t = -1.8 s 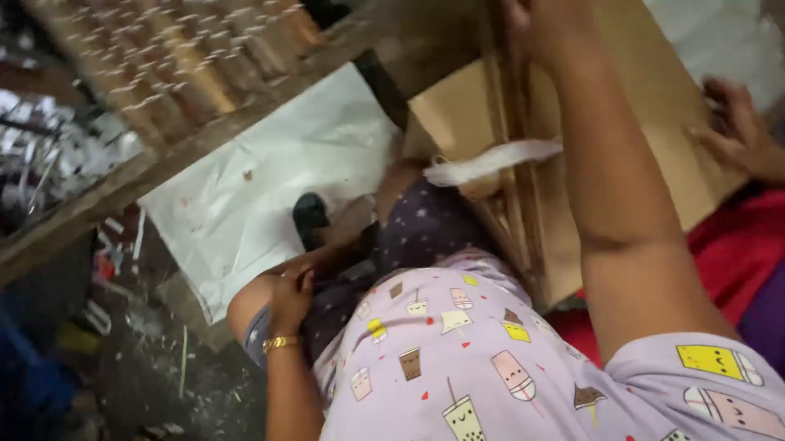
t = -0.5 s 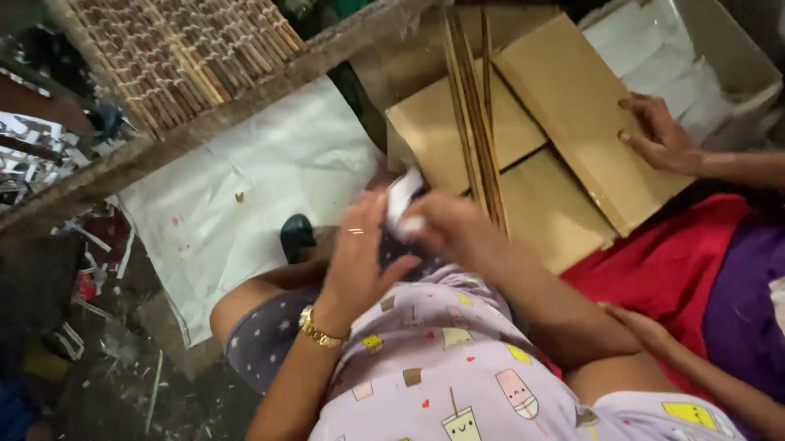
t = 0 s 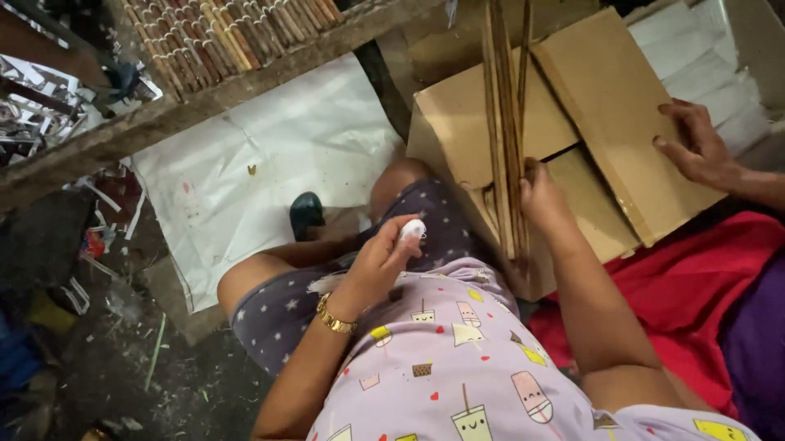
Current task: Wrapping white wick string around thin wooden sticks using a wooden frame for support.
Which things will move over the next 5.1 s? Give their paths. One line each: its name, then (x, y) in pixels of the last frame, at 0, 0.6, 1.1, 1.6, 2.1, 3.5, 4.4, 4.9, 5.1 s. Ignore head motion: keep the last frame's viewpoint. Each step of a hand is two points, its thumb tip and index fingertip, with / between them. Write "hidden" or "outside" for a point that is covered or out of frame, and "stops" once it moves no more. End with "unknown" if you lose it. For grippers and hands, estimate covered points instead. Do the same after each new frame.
bundle of white wick strings: (407, 235) (292, 198) (266, 194) (257, 196) (268, 214) (209, 278) (307, 290) (312, 313) (324, 266)
thin pointed wooden stick: (515, 153) (510, 165) (446, 185) (440, 183) (432, 193) (240, 291) (296, 217) (382, 261) (399, 212)
left hand: (416, 241)/(419, 218) (286, 190)/(283, 175) (253, 194)/(248, 174) (251, 202)/(250, 181) (248, 207)/(237, 190) (169, 310)/(177, 277) (309, 280)/(329, 260) (330, 305)/(349, 299) (241, 260)/(268, 228)
right hand: (521, 179)/(533, 168) (546, 195)/(539, 177) (504, 194)/(499, 187) (504, 191)/(497, 184) (497, 195)/(484, 192) (443, 239)/(441, 231) (398, 278)/(386, 269) (390, 249)/(370, 249) (421, 207)/(405, 196)

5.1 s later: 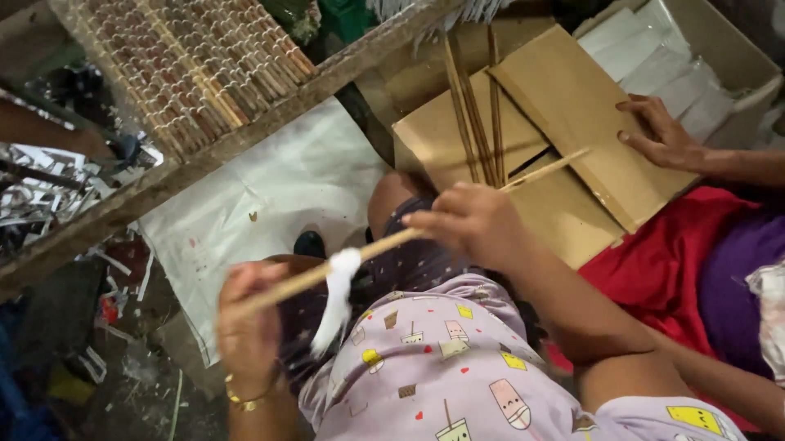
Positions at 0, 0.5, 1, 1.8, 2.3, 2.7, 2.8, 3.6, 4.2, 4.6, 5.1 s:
bundle of white wick strings: (336, 298) (345, 260) (359, 236) (380, 223) (366, 223) (360, 238) (360, 236) (362, 239) (370, 226) (366, 223) (360, 214)
thin pointed wooden stick: (399, 238) (415, 213) (283, 246) (366, 191) (297, 216) (308, 225) (323, 214) (289, 226) (322, 218) (345, 201) (324, 190)
left hand: (259, 302)/(280, 269) (241, 276)/(256, 249) (356, 247)/(349, 243) (334, 222)/(338, 210) (337, 241)/(338, 239) (328, 240)/(333, 228) (302, 240)/(312, 228) (363, 239)/(356, 227) (329, 241)/(329, 220) (281, 237)/(280, 230) (257, 218)/(271, 232)
right hand: (419, 231)/(402, 222) (346, 251)/(338, 235) (364, 233)/(354, 222) (394, 198)/(400, 188) (376, 209)/(372, 206) (363, 221)/(376, 201) (364, 216)/(376, 199) (378, 213)/(365, 207) (381, 207)/(380, 198) (382, 196)/(372, 188) (371, 190)/(362, 183)

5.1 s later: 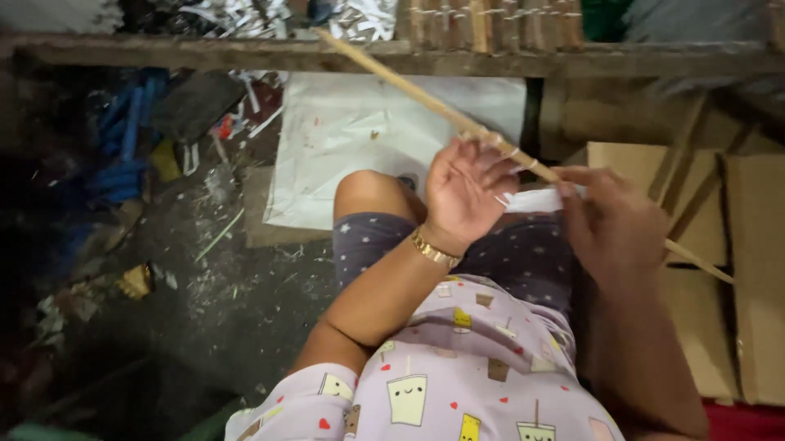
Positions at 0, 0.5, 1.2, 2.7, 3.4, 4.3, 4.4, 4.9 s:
bundle of white wick strings: (536, 200) (564, 204) (618, 186) (573, 212) (571, 216) (559, 208) (555, 207) (553, 203)
thin pointed wooden stick: (521, 158) (561, 162) (580, 129) (483, 134) (470, 139) (494, 143) (489, 142) (507, 135)
left hand: (459, 142)/(463, 161) (416, 124)/(428, 116) (563, 174)/(583, 154) (562, 206)/(565, 182) (557, 210)/(568, 207) (490, 158)/(500, 158) (511, 172)/(519, 158) (496, 145)/(504, 164)
right hand: (567, 186)/(560, 175) (618, 191)/(623, 181) (644, 180)/(654, 161) (604, 199)/(595, 200) (591, 200)/(591, 204) (612, 212)/(602, 190) (604, 205)/(600, 189) (586, 188)/(583, 182)

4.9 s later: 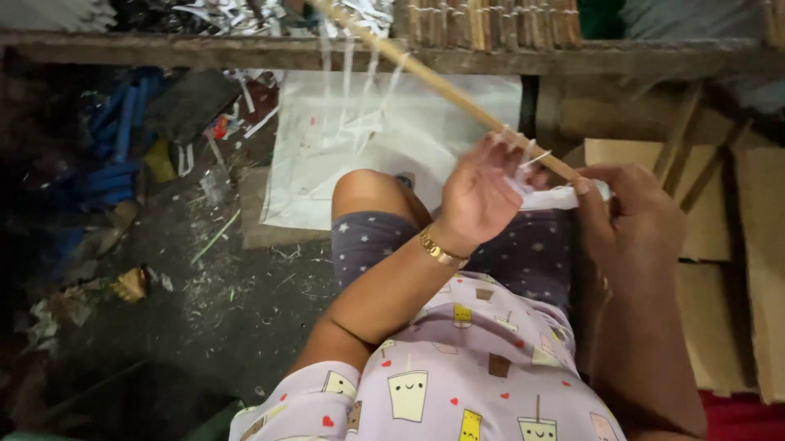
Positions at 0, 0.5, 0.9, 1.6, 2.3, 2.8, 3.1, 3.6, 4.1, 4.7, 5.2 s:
bundle of white wick strings: (549, 197) (549, 198) (548, 196) (558, 193) (601, 185) (563, 203) (574, 208) (569, 201) (570, 198) (567, 200) (550, 199)
thin pointed wooden stick: (503, 130) (507, 131) (505, 131) (546, 133) (554, 140) (445, 107) (412, 94) (414, 93) (423, 96) (376, 92) (391, 90)
left hand: (492, 140)/(500, 159) (501, 150)/(507, 157) (501, 152)/(506, 159) (433, 124)/(446, 137) (567, 166)/(582, 152) (542, 176)/(552, 182) (561, 196)/(573, 198) (559, 194)/(565, 193) (551, 190)/(562, 190) (549, 199)/(559, 186) (502, 174)/(492, 169)
right hand: (583, 182)/(579, 176) (585, 179)/(584, 177) (585, 180)/(583, 176) (620, 171)/(627, 167) (635, 177)/(629, 165) (600, 192)/(601, 181) (597, 198)/(595, 184) (599, 189)/(586, 180) (606, 189)/(592, 177) (588, 193)/(586, 184) (595, 196)/(592, 178)

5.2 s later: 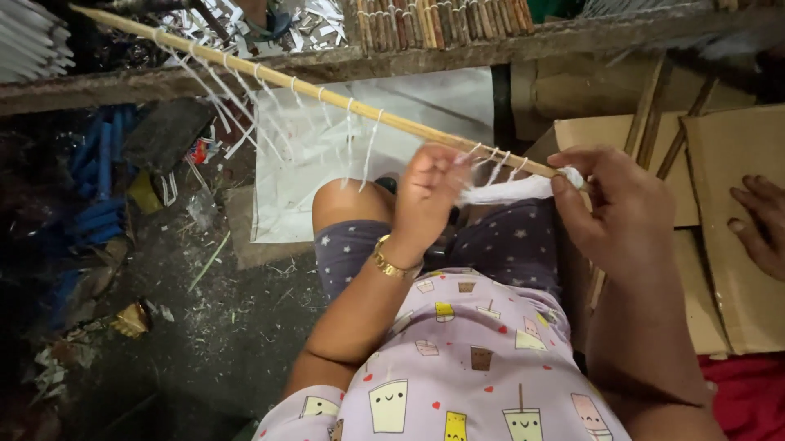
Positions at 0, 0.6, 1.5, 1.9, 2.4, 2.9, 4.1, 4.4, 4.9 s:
bundle of white wick strings: (518, 190) (523, 183) (548, 163) (529, 182) (534, 190) (512, 198) (591, 215) (579, 195) (579, 195)
thin pointed wooden stick: (343, 102) (402, 105) (452, 79) (352, 98) (341, 94) (318, 93) (300, 134) (299, 119) (291, 94)
left hand: (466, 171)/(456, 167) (419, 139)/(437, 149) (471, 184)/(483, 172) (508, 170)/(520, 152) (499, 184)/(506, 174) (471, 171)/(490, 169) (431, 169)/(440, 166) (496, 180)/(508, 176) (525, 204)/(537, 203)
right hand: (561, 182)/(556, 164) (546, 170)/(545, 159) (602, 137)/(600, 124) (574, 162)/(552, 153) (562, 174)/(554, 163) (542, 174)/(547, 173) (668, 212)/(683, 214) (545, 195)/(530, 183) (539, 191)/(555, 170)

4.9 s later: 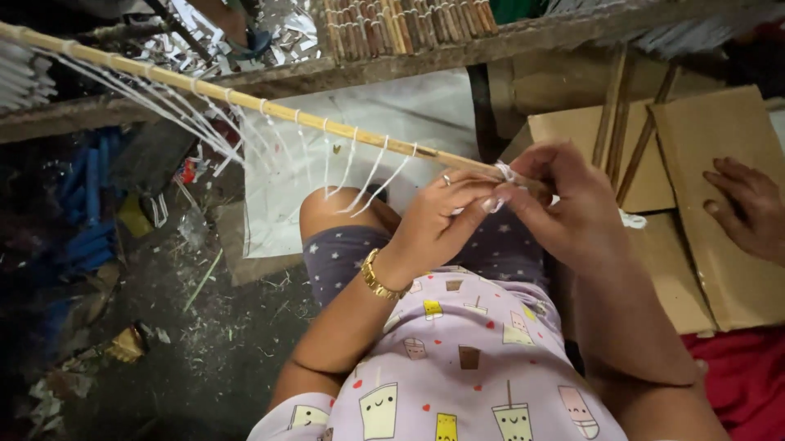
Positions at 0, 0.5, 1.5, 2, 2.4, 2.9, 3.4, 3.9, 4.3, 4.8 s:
bundle of white wick strings: (628, 219) (628, 219) (628, 219) (628, 219) (628, 219) (628, 219) (628, 219) (628, 219) (599, 167) (508, 195)
thin pointed wooden stick: (258, 104) (274, 91) (374, 0) outside outside outside hidden hidden hidden hidden
left hand: (493, 196)/(504, 195) (496, 197)/(501, 189) (454, 148)/(458, 177) (373, 244)/(368, 249) (377, 239)/(373, 245) (379, 240)/(375, 246) (389, 236)/(386, 241) (387, 238)/(383, 242) (446, 226)/(449, 222) (491, 227)/(493, 213)
right hand: (507, 183)/(521, 162) (530, 173)/(530, 162) (619, 100)/(598, 93) unknown

